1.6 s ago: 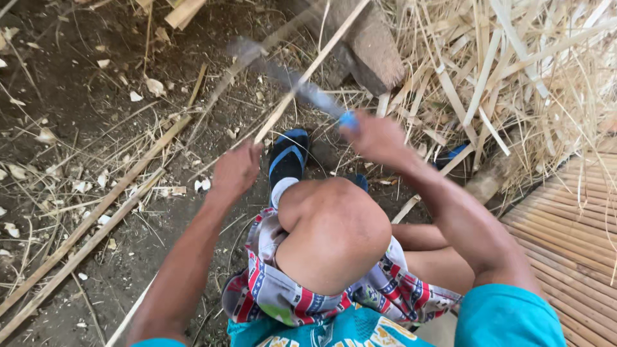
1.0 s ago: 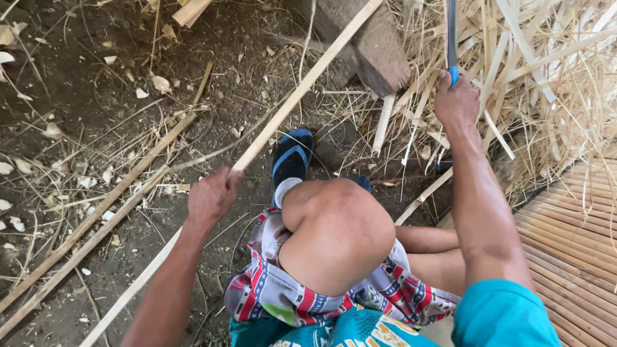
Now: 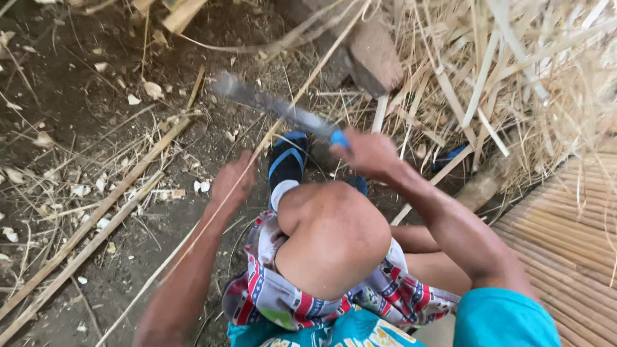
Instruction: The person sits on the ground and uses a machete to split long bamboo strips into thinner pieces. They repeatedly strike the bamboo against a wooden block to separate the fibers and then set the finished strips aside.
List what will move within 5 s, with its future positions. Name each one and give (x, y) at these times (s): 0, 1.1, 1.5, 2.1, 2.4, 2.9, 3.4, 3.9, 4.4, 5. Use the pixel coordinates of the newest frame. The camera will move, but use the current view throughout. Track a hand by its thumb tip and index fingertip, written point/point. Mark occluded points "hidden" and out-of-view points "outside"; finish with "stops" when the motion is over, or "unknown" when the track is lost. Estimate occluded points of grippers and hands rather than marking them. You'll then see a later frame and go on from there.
machete with blue handle: (287, 113) (364, 53) (343, 51) (303, 102) (354, 51) (360, 60) (298, 106) (379, 46) (377, 37) (413, 53)
long bamboo strip: (249, 162) (234, 158) (239, 155) (252, 149) (244, 162) (245, 162) (256, 150) (253, 154) (257, 142) (258, 150)
left hand: (249, 164)/(247, 161) (265, 142)/(255, 116) (266, 136)/(262, 131) (270, 132)/(269, 130) (252, 156)/(255, 157) (252, 159)/(248, 160) (269, 145)/(257, 144) (261, 152)/(253, 151) (263, 142)/(257, 146) (266, 148)/(264, 159)
right hand: (345, 142)/(358, 138) (380, 102)/(394, 107) (364, 111)/(377, 111) (365, 124)/(376, 125) (383, 104)/(396, 105) (391, 117)/(401, 122) (343, 145)/(358, 141) (392, 96)/(410, 99) (395, 95)/(408, 101) (413, 103)/(422, 109)

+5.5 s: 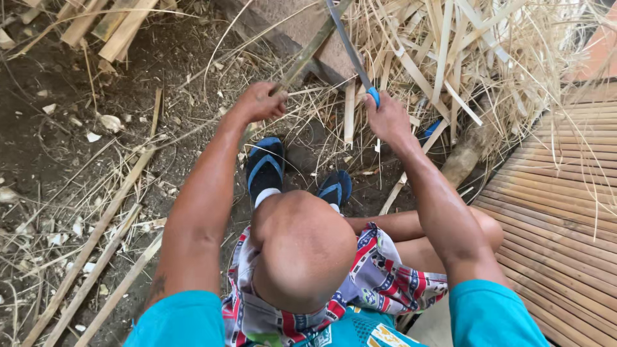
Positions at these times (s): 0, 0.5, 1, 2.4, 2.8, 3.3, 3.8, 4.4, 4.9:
machete with blue handle: (349, 48) (336, 50) (301, 64) (264, 140) (386, 38) (294, 88) (357, 48) (358, 50) (276, 127)
long bamboo strip: (227, 154) (217, 171) (222, 158) (224, 167) (210, 184) (218, 176) (234, 166) (229, 178) (233, 162)
left hand: (285, 91)/(285, 98) (247, 136)/(248, 135) (265, 114)/(271, 114) (232, 160)/(232, 162) (219, 177)/(215, 176) (232, 162)/(228, 158) (260, 147)/(250, 127) (241, 176)/(231, 169) (251, 149)/(247, 146)
right hand: (364, 98)/(374, 107) (364, 92)/(378, 101) (340, 117)/(351, 121) (324, 146)/(338, 142) (384, 83)/(394, 88) (328, 141)/(342, 140) (377, 102)/(389, 106) (377, 105)/(389, 111) (344, 138)/(354, 136)

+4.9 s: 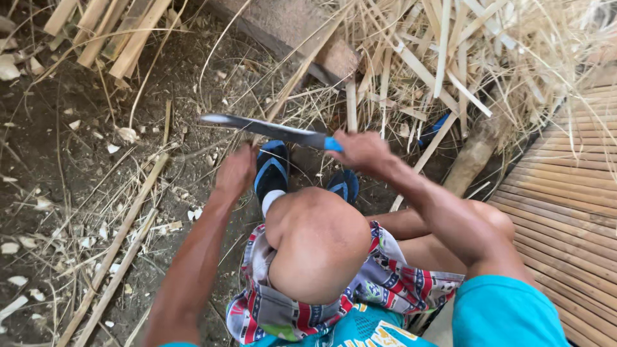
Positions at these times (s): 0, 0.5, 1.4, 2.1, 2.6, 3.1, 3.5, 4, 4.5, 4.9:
machete with blue handle: (276, 131) (266, 134) (294, 86) (274, 134) (352, 37) (287, 96) (355, 33) (392, 23) (297, 65) (360, 36)
long bamboo strip: (236, 169) (232, 175) (228, 166) (237, 169) (223, 186) (249, 154) (224, 172) (245, 174) (222, 174) (231, 182)
left hand: (253, 154)/(249, 151) (244, 162)/(242, 169) (237, 166)/(229, 161) (246, 160)/(243, 163) (228, 182)/(225, 176) (267, 129)/(266, 128) (241, 164)/(235, 152) (259, 150)/(256, 143) (228, 159)/(228, 157) (234, 178)/(228, 172)
right hand: (344, 139)/(354, 136) (324, 145)/(339, 138) (326, 139)/(341, 134) (329, 148)/(342, 144) (371, 84)/(386, 89) (334, 129)/(347, 127) (372, 79)/(386, 82) (385, 70)/(393, 77) (327, 124)/(344, 120) (381, 89)/(394, 93)

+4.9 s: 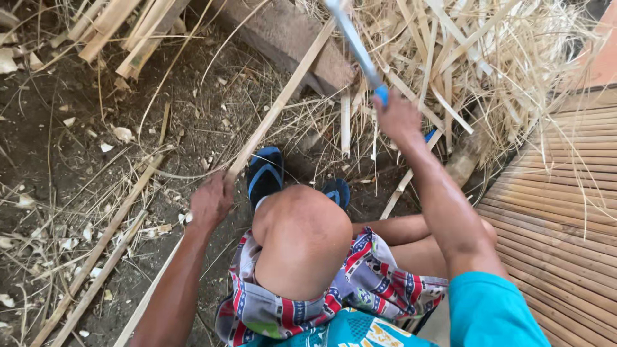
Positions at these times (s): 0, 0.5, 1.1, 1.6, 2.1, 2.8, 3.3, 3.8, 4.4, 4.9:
machete with blue handle: (357, 46) (272, 107) (341, 40) (354, 45) (283, 113) (326, 60) (352, 57) (386, 50) (295, 82) (308, 84)
long bamboo strip: (226, 183) (230, 173) (212, 189) (221, 177) (226, 173) (239, 169) (229, 186) (218, 190) (230, 172) (228, 177)
left hand: (229, 179)/(223, 173) (246, 162)/(246, 163) (221, 190)/(219, 192) (234, 167)/(233, 166) (236, 167)/(234, 165) (282, 128)/(278, 118) (243, 178)/(239, 155) (227, 185)/(225, 182) (247, 159)/(245, 170) (244, 169)/(237, 163)
right hand: (376, 97)/(387, 102) (316, 147)/(332, 143) (358, 91)/(372, 96) (351, 103)/(362, 107) (335, 134)/(350, 131) (339, 118)/(352, 122) (367, 103)/(379, 109) (381, 94)/(391, 97) (330, 142)/(345, 138) (338, 139)/(352, 140)

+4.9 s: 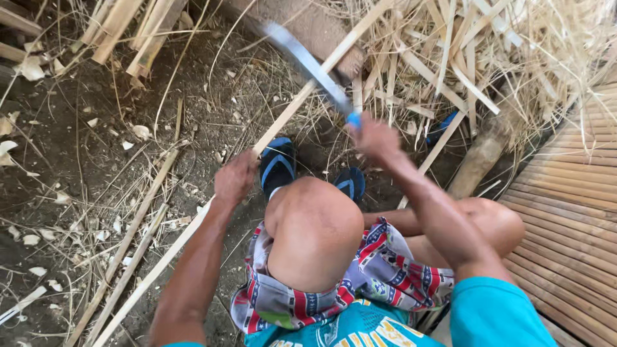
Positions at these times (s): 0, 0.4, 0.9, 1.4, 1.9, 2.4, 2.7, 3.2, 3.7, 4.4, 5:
machete with blue handle: (316, 71) (321, 53) (279, 98) (344, 35) (302, 99) (370, 31) (324, 40) (367, 23) (385, 14) (305, 60) (271, 132)
long bamboo strip: (239, 172) (234, 173) (232, 168) (240, 157) (248, 150) (242, 161) (237, 168) (228, 183) (227, 187) (223, 180) (239, 187)
left hand: (254, 163)/(248, 156) (246, 165)/(239, 165) (245, 153)/(247, 156) (263, 133)/(258, 127) (269, 136)/(270, 133) (252, 159)/(247, 147) (249, 159)/(243, 149) (240, 177)/(234, 180) (241, 173)/(239, 179) (239, 161)/(236, 168) (249, 167)/(249, 158)
right hand: (350, 128)/(364, 128) (352, 114)/(366, 116) (327, 135)/(344, 129) (370, 90)/(382, 95) (354, 121)/(369, 122) (383, 85)/(396, 87) (348, 97)/(361, 91) (372, 79)/(389, 82) (383, 61)/(395, 69) (350, 118)/(362, 112) (327, 146)/(341, 138)

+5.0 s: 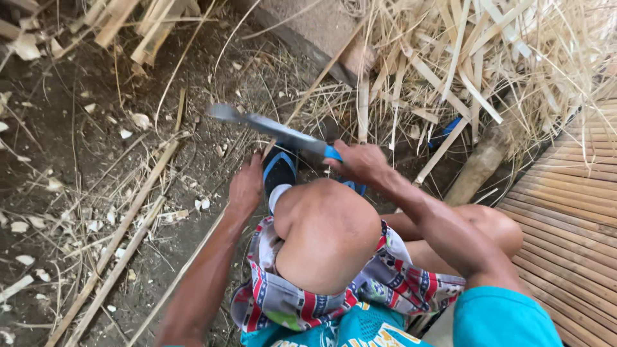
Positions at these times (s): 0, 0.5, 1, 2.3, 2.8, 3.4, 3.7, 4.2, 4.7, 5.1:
machete with blue handle: (281, 132) (374, 50) (425, 39) (307, 111) (282, 145) (381, 30) (348, 23) (237, 90) (211, 106) (236, 58)
long bamboo strip: (245, 185) (262, 175) (257, 183) (247, 175) (239, 171) (221, 192) (181, 248) (134, 267) (109, 269) (77, 266)
left hand: (257, 165)/(256, 157) (299, 142)/(293, 117) (272, 161)/(271, 160) (264, 152)/(258, 150) (256, 147)/(258, 151) (259, 150)/(252, 134) (259, 148)/(250, 136) (190, 204)/(193, 188) (151, 217)/(139, 211) (208, 122)/(199, 111)
right hand: (336, 149)/(349, 142) (382, 95)/(392, 101) (406, 81)/(413, 88) (353, 142)/(364, 136) (334, 151)/(350, 143) (383, 75)/(400, 75) (359, 79)/(370, 75) (296, 124)/(300, 110) (273, 128)/(280, 114) (284, 108)/(294, 97)

